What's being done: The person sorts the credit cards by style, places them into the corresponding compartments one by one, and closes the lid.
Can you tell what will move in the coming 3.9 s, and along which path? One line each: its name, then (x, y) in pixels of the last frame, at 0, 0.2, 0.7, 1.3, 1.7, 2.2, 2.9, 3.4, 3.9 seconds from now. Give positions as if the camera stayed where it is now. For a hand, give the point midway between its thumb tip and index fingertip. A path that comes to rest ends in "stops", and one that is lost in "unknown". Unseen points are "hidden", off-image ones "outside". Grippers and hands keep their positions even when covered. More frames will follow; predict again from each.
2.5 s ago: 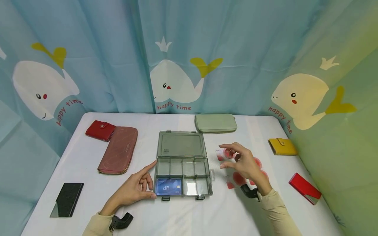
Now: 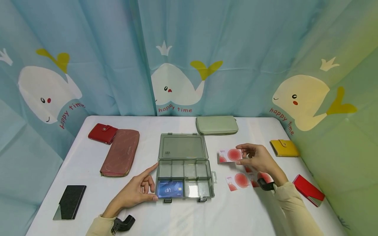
white card with red circle: (230, 155) (229, 155) (217, 166) (204, 182) (200, 185) (199, 186) (198, 189) stops
right hand: (243, 156) (243, 157) (232, 168) (219, 183) (214, 187) (213, 188) (227, 176) (258, 159) (266, 163)

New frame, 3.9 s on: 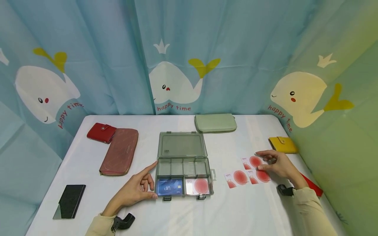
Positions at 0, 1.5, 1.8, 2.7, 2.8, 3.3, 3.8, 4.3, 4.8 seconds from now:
white card with red circle: (252, 163) (255, 161) (251, 158) (226, 164) (221, 168) (209, 176) (202, 181) (199, 183) (198, 185)
right hand: (264, 161) (266, 158) (263, 156) (240, 165) (236, 168) (224, 176) (217, 182) (213, 184) (211, 185)

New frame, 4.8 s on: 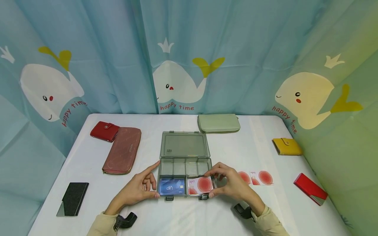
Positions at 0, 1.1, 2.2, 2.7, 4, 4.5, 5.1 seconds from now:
white card with red circle: (243, 177) (240, 180) (240, 180) (240, 179) (221, 178) (209, 182) (203, 183)
right hand: (214, 186) (252, 179) (252, 179) (251, 179) (234, 178) (222, 182) (216, 184)

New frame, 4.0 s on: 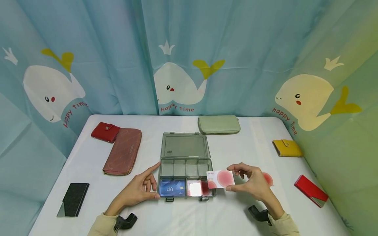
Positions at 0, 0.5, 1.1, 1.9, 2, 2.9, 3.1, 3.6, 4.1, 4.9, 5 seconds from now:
white card with red circle: (221, 179) (209, 183) (203, 184) (199, 188) stops
white card with red circle: (266, 178) (266, 178) (266, 178) (266, 178) (266, 178) (261, 179) (262, 179) (261, 179) (261, 180) (260, 173) (258, 172)
right hand: (234, 179) (223, 183) (216, 185) (220, 184) (225, 180) (269, 178) (270, 180) (271, 180) (272, 181) (269, 172) (267, 171)

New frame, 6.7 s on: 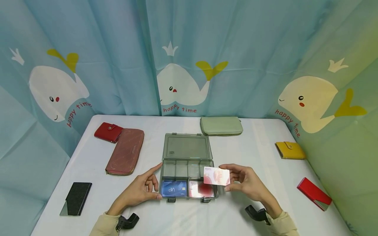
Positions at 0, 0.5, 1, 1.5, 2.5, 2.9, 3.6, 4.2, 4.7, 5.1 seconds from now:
white card with red circle: (217, 176) (206, 185) (203, 186) (200, 188) stops
right hand: (230, 179) (219, 187) (215, 189) (215, 190) (229, 149) (227, 151) (223, 150) (216, 153) (219, 155) (218, 156)

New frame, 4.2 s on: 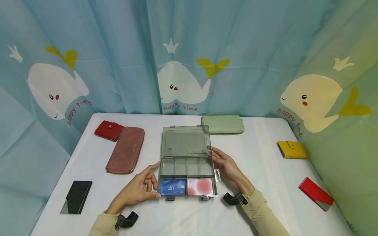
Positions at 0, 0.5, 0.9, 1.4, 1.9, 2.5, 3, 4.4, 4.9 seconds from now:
translucent gray compartment box: (187, 171) (187, 172) (187, 172) (188, 171) (188, 177) (188, 178) (189, 178) (186, 170) (186, 169)
right hand: (217, 152) (220, 154) (219, 155) (220, 157) (220, 160) (217, 173) (219, 189) (215, 173) (212, 174)

